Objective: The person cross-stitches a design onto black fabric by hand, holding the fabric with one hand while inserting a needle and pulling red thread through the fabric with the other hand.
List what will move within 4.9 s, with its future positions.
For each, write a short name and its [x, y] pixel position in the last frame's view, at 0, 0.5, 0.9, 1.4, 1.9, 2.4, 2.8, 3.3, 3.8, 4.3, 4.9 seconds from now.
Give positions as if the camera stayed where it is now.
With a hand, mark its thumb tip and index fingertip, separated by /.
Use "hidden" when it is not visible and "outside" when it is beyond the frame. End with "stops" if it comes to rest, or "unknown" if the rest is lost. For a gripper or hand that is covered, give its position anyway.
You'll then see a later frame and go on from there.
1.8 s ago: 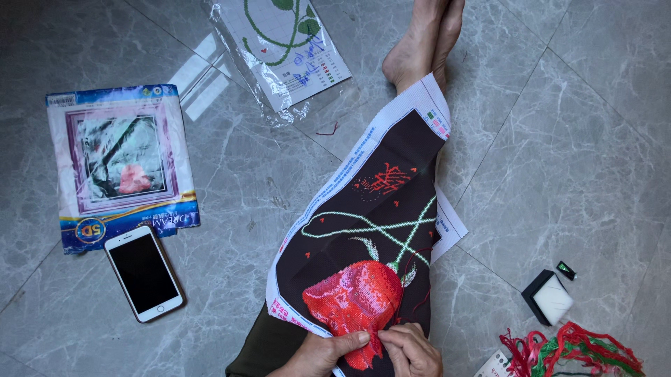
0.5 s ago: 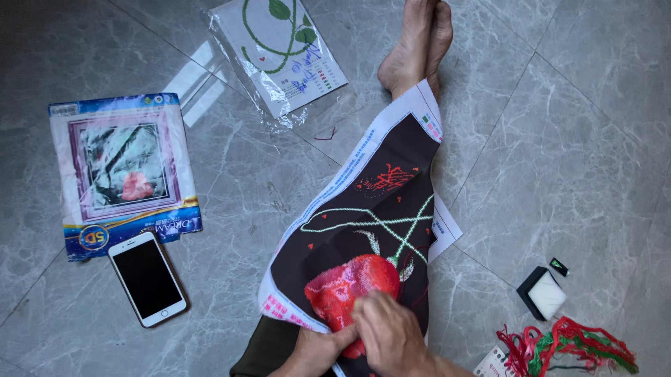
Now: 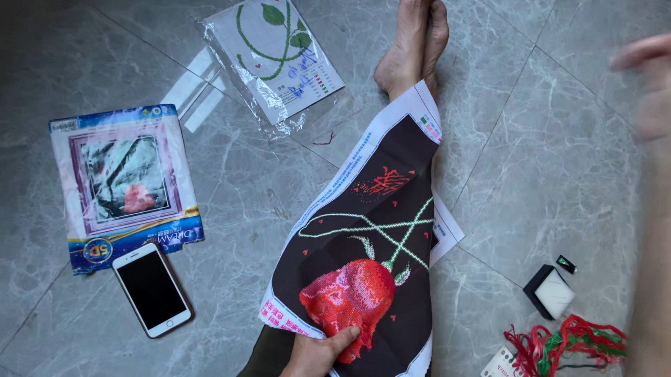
needle with red thread: [373, 307] [390, 299] [372, 311] [369, 287] [380, 292] [380, 292] [380, 292] [382, 325] stops
left hand: [358, 326]/[344, 307] [354, 337]/[342, 300] [350, 338]/[343, 303] [349, 338]/[340, 298] [368, 326]/[355, 292] [365, 328]/[353, 303] [368, 324]/[354, 297] [367, 322]/[359, 303] [365, 323]/[359, 302] [365, 323]/[358, 301] [367, 325]/[364, 303]
right hand: [668, 31]/[596, 73] [414, 307]/[405, 294] [370, 316]/[373, 316] [372, 287]/[371, 288] [427, 278]/[432, 261] [442, 285]/[442, 274] [495, 315]/[496, 304] [386, 334]/[382, 328] stops

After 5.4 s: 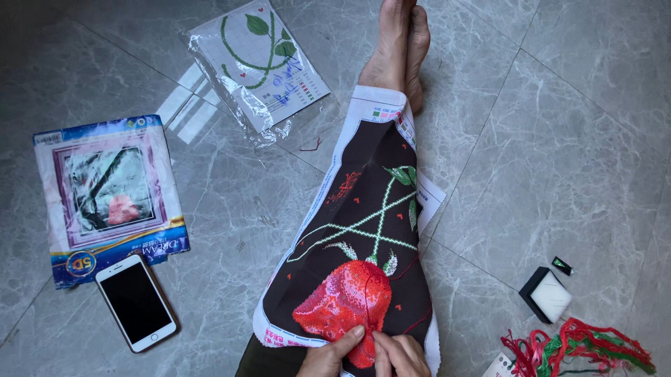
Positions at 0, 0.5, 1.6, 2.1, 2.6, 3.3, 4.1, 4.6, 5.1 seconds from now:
needle with red thread: [371, 331] [375, 336] [378, 340] [378, 339] [378, 338] [379, 341] [366, 328] [382, 158] [363, 240]
left hand: [362, 327]/[357, 306] [366, 329]/[367, 318] [371, 333]/[366, 313] [369, 332]/[365, 311] [370, 333]/[365, 313] [372, 334]/[368, 312] [368, 333]/[369, 311] [347, 322]/[336, 299] [342, 316]/[333, 295]
right hand: [379, 338]/[373, 333] [382, 344]/[377, 337] [382, 344]/[382, 338] [383, 347]/[381, 337] [383, 348]/[383, 338] [384, 344]/[384, 340] [368, 330]/[369, 324] [393, 154]/[387, 157] unknown

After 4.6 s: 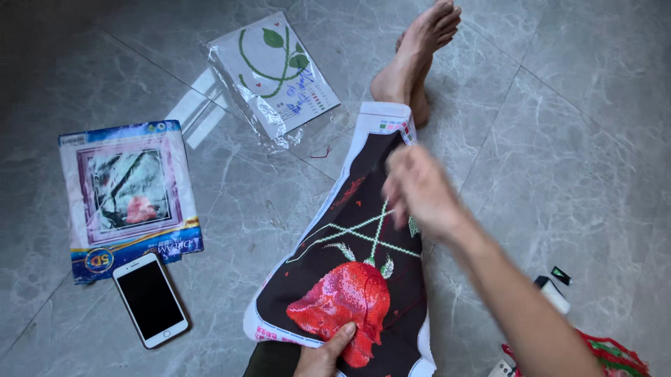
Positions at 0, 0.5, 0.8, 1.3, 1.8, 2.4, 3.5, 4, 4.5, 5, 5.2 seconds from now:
needle with red thread: [391, 165] [372, 245] [361, 289] [366, 267] [367, 226] hidden [370, 340] stops
left hand: [353, 322]/[340, 301] [348, 316]/[338, 297] [354, 335]/[348, 295] [359, 336]/[346, 306] [360, 341]/[351, 315] [361, 333]/[354, 312] [358, 336]/[352, 313] [358, 335]/[355, 313] [361, 334]/[361, 312] stops

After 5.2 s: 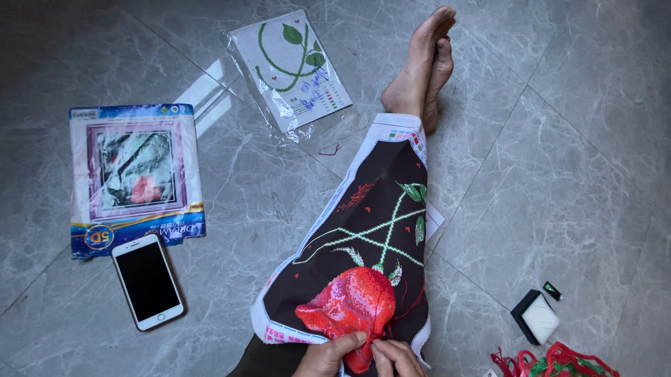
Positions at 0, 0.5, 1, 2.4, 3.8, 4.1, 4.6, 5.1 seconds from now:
black cross-stitch fabric with rose design: [363, 251] [357, 250] [355, 250] [371, 264] [359, 254] stops
needle with red thread: [372, 341] [377, 346] [375, 320] [559, 312] [386, 289] [373, 357] [514, 271] [358, 363]
left hand: [363, 333]/[361, 315] [365, 339]/[360, 315] [363, 338]/[356, 310] [351, 334]/[348, 316] [343, 342]/[328, 315] [350, 338]/[343, 315] [348, 337]/[334, 313] [350, 339]/[343, 320]
right hand: [375, 343]/[374, 341] [376, 346]/[380, 348] [374, 331]/[374, 319] outside/[664, 176] [396, 307]/[388, 284] [379, 372]/[377, 368] [530, 263]/[530, 260] [362, 369]/[364, 361]

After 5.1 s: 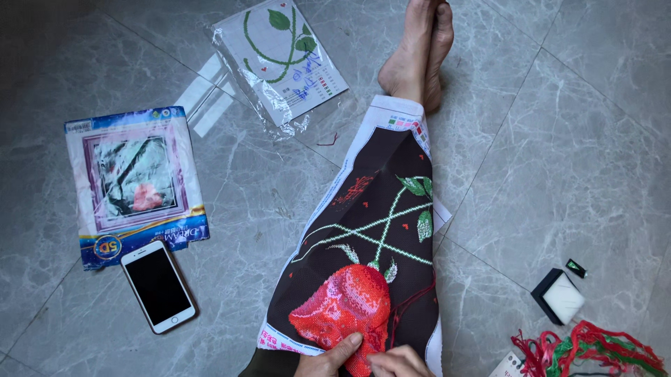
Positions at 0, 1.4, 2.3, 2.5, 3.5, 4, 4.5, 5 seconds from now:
needle with red thread: [370, 356] [371, 344] stops
right hand: [374, 362]/[375, 353] [380, 354]/[369, 346] stops

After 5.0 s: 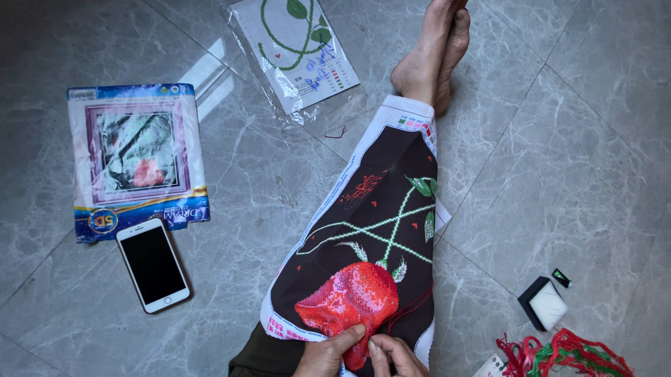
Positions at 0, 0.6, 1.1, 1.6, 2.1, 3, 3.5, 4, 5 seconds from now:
needle with red thread: [370, 338] [371, 337] [371, 336] [375, 337] [368, 325] [532, 223] [363, 297] [375, 256] [367, 342]
left hand: [363, 326]/[355, 310] [364, 327]/[357, 311] [364, 327]/[359, 313] [367, 332]/[358, 308] [362, 333]/[352, 313] [348, 313]/[343, 290] [351, 321]/[344, 290] [356, 327]/[350, 299] [355, 317]/[344, 293]
right hand: [373, 343]/[369, 339] [374, 342]/[372, 339] [374, 340]/[371, 337] [378, 341]/[376, 339] [369, 325]/[370, 323] [601, 82]/[594, 83] [369, 309]/[364, 298] [377, 260]/[379, 257] [370, 344]/[366, 338]

